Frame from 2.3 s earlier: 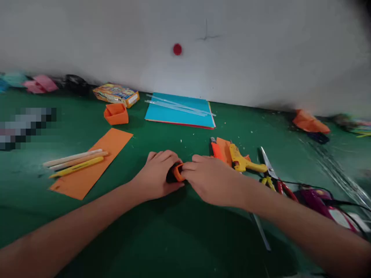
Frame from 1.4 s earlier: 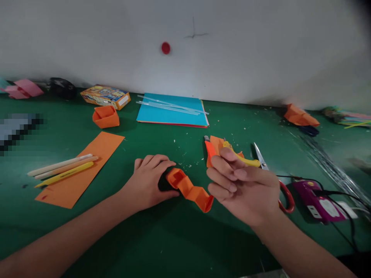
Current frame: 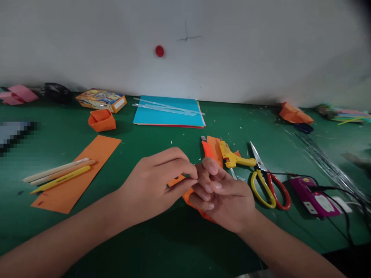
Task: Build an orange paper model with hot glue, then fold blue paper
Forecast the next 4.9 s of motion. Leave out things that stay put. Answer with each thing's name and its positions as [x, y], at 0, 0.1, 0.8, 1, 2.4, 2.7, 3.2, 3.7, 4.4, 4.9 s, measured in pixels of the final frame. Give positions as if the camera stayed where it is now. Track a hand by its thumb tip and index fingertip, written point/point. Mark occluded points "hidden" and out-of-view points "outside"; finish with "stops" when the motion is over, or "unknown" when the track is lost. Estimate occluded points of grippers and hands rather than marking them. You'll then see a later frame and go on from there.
left hand: [192, 173]/[192, 182] [191, 173]/[191, 182] [188, 175]/[191, 185] [187, 176]/[190, 185] [194, 191]/[197, 198] [185, 182]/[195, 181] [181, 161]/[173, 165] [176, 155]/[171, 163] [199, 185]/[189, 185] [185, 166]/[180, 175]
right hand: [213, 188]/[216, 177] [213, 188]/[216, 176] [212, 192]/[218, 182] [213, 192]/[219, 182] [220, 184]/[225, 175] [226, 176]/[227, 167] [238, 175]/[238, 163] [239, 176]/[239, 167] [221, 187]/[223, 182] [228, 212]/[228, 205]

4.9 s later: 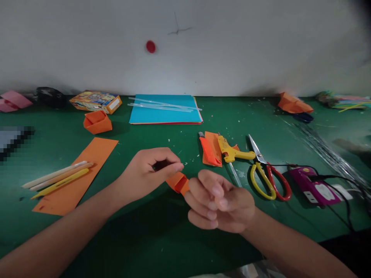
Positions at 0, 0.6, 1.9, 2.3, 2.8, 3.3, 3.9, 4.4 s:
folded orange paper strip: [183, 186] [185, 182] [176, 181] [175, 183] [176, 183] [174, 188] [175, 194] [174, 192]
left hand: [180, 164]/[176, 173] [164, 184]/[169, 170] [164, 185]/[161, 183] [162, 181]/[162, 176] [160, 180]/[164, 177] [163, 189]/[164, 181] [160, 191]/[164, 186] [159, 192]/[166, 187]
right hand: [222, 208]/[223, 200] [194, 199]/[183, 185] [192, 195]/[180, 189] [190, 197]/[179, 192] [189, 200]/[178, 192] [187, 208]/[178, 203] [187, 215]/[180, 209] [188, 216]/[178, 208]

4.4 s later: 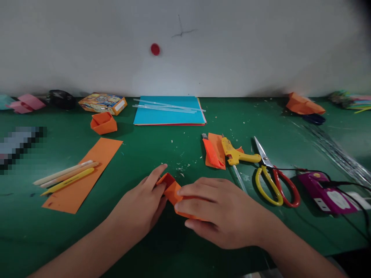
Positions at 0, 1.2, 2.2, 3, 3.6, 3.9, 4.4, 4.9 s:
folded orange paper strip: [175, 194] [184, 196] [190, 179] [197, 182] [192, 181] [190, 180] [186, 180] [185, 185]
left hand: [160, 194]/[168, 189] [166, 191]/[166, 189] [165, 189]/[169, 186] [159, 180]/[156, 188] [164, 188]/[153, 194] [168, 191]/[172, 175] [169, 192]/[174, 178] [169, 194]/[174, 175]
right hand: [188, 219]/[179, 211] [194, 209]/[178, 184] [200, 183]/[193, 161] [209, 190]/[200, 157] [203, 190]/[199, 153] [202, 187]/[199, 151] [197, 187]/[188, 161] [188, 191]/[182, 173]

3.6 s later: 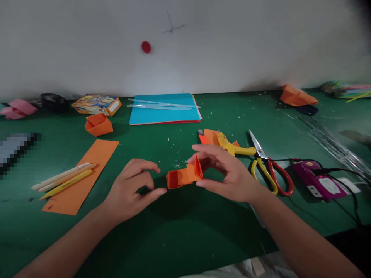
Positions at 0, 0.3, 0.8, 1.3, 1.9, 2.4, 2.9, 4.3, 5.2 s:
folded orange paper strip: [185, 175] [185, 175] [183, 176] [183, 179] [180, 183] [175, 182] [180, 184] [169, 187] [169, 187]
left hand: [161, 185]/[150, 191] [166, 188]/[169, 172] [166, 188]/[171, 175] [167, 190]/[171, 172] [167, 191]/[175, 178] [163, 188]/[174, 182] [163, 190]/[171, 170] [161, 190]/[174, 182] [194, 172]/[191, 180]
right hand: [198, 184]/[192, 149] [198, 181]/[192, 147] [193, 182]/[184, 157] [184, 186]/[178, 169] [181, 191]/[178, 177] [183, 193]/[171, 169] [181, 180]/[188, 186] [222, 187]/[223, 176] [210, 195]/[223, 188]

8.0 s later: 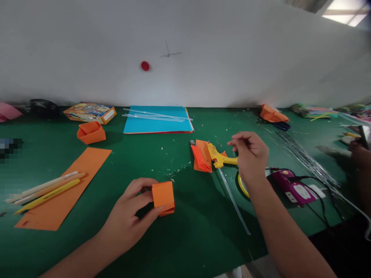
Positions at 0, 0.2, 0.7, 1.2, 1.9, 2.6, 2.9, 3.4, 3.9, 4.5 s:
folded orange paper strip: [163, 198] [159, 195] [154, 196] [150, 207] [129, 183] [143, 199] [142, 198] [145, 199] [149, 200] [150, 201]
yellow hot glue gun: [217, 158] [217, 158] [215, 154] [235, 139] [201, 165] [201, 174] [199, 177] [198, 179] [199, 180] [192, 197]
left hand: [159, 201]/[164, 200] [155, 199]/[162, 200] [151, 198]/[158, 194] [154, 203]/[154, 206] [131, 186]/[133, 184] [142, 203]/[142, 210] [140, 196]/[141, 205] [145, 199]/[144, 205] [150, 205]/[151, 206] [152, 205]/[158, 202]
right hand: [238, 138]/[234, 138] [226, 152]/[220, 144] [222, 159]/[219, 151] [236, 147]/[225, 144] [213, 172]/[193, 180] [212, 185]/[190, 187] [209, 189]/[188, 190] [208, 190]/[187, 192] [208, 191]/[189, 193] [192, 211]/[196, 210]

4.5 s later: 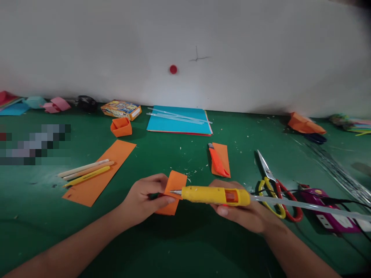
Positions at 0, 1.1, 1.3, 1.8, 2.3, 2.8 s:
yellow hot glue gun: [215, 196] [216, 193] [216, 192] [217, 191] [219, 190] [220, 189]
left hand: [174, 197]/[180, 196] [174, 200]/[176, 201] [174, 199]/[175, 200] [175, 203]/[171, 207] stops
right hand: [216, 210]/[218, 210] [217, 204]/[217, 206] [217, 203]/[217, 206] [218, 202]/[216, 206] [219, 201]/[216, 204] [221, 200]/[217, 203]

